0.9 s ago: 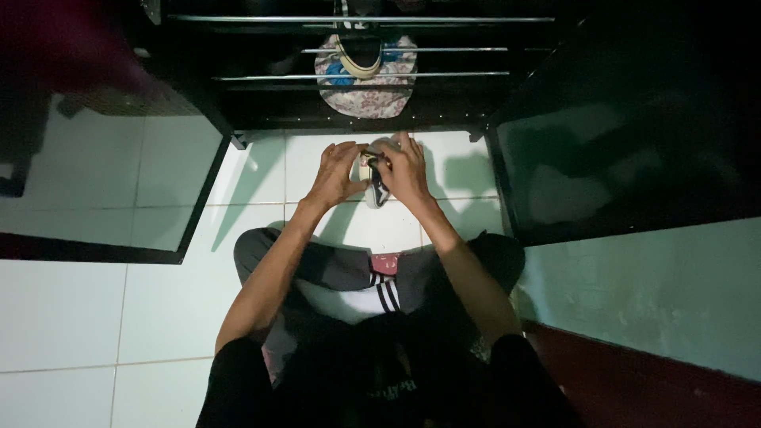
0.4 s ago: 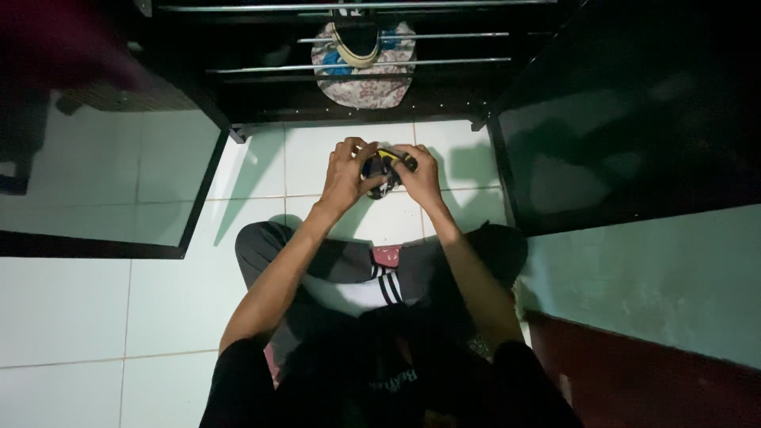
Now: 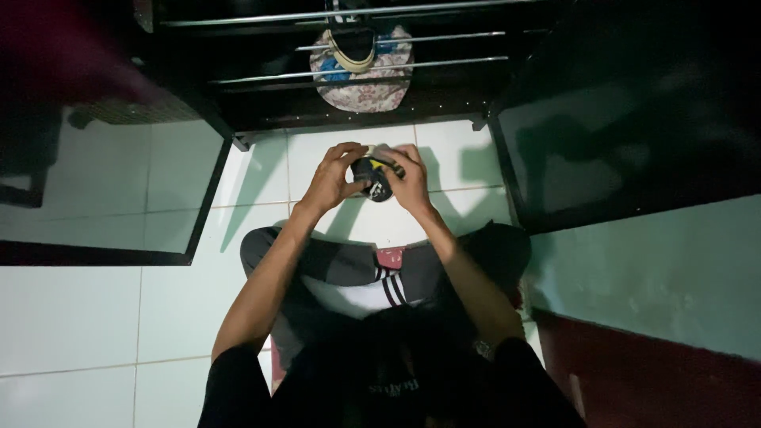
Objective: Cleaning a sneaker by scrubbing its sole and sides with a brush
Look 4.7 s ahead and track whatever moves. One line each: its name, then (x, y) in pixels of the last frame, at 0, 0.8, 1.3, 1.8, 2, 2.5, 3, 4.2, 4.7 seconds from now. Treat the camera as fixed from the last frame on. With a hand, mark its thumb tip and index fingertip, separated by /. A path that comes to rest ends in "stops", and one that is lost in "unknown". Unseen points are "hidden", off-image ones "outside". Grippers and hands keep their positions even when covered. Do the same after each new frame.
black sneaker with white stripe and laces: (372, 180) (356, 181) (362, 206) (364, 208) (364, 209) (369, 207) (367, 210) (374, 199) (375, 197)
grey, black and yellow cleaning brush: (388, 162) (371, 165) (365, 188) (395, 183) (370, 185) (408, 180) (390, 187) (422, 180) (419, 183)
left hand: (367, 186)/(368, 150) (349, 198)/(346, 158) (339, 235)/(331, 192) (341, 239)/(330, 205) (347, 242)/(331, 216) (346, 242)/(332, 206) (346, 238)/(333, 207) (343, 218)/(335, 215) (348, 229)/(340, 201)
right hand: (384, 166)/(381, 151) (371, 169)/(364, 157) (362, 198)/(356, 188) (390, 197)/(383, 185) (362, 200)/(358, 185) (403, 189)/(393, 177) (378, 201)/(379, 194) (422, 189)/(426, 165) (419, 186)/(420, 173)

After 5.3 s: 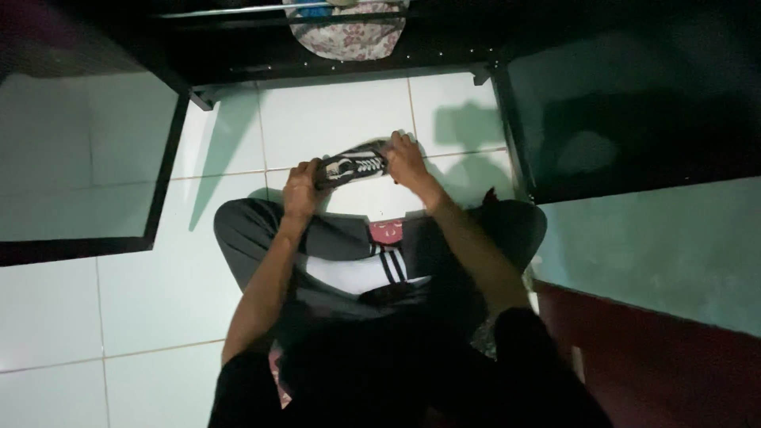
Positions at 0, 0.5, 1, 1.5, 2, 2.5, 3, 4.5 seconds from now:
black sneaker with white stripe and laces: (360, 164) (361, 162) (362, 164) (362, 162) (363, 159) (351, 148) stops
grey, black and yellow cleaning brush: (395, 147) (397, 145) (398, 148) (412, 138) (412, 131) (401, 134) (397, 135) (434, 160)
left hand: (326, 190)/(320, 160) (328, 193)/(320, 160) (331, 196)/(321, 163) (333, 194)/(320, 162) (337, 194)/(323, 160) (333, 167)/(307, 152) (333, 153)/(306, 148) (368, 185)/(347, 162)
right hand: (387, 156)/(388, 145) (391, 154)/(397, 150) (387, 155)/(389, 150) (407, 140)/(409, 127) (405, 131)/(410, 121) (403, 146)/(395, 128) (396, 142)/(391, 135) (378, 174)/(381, 168)

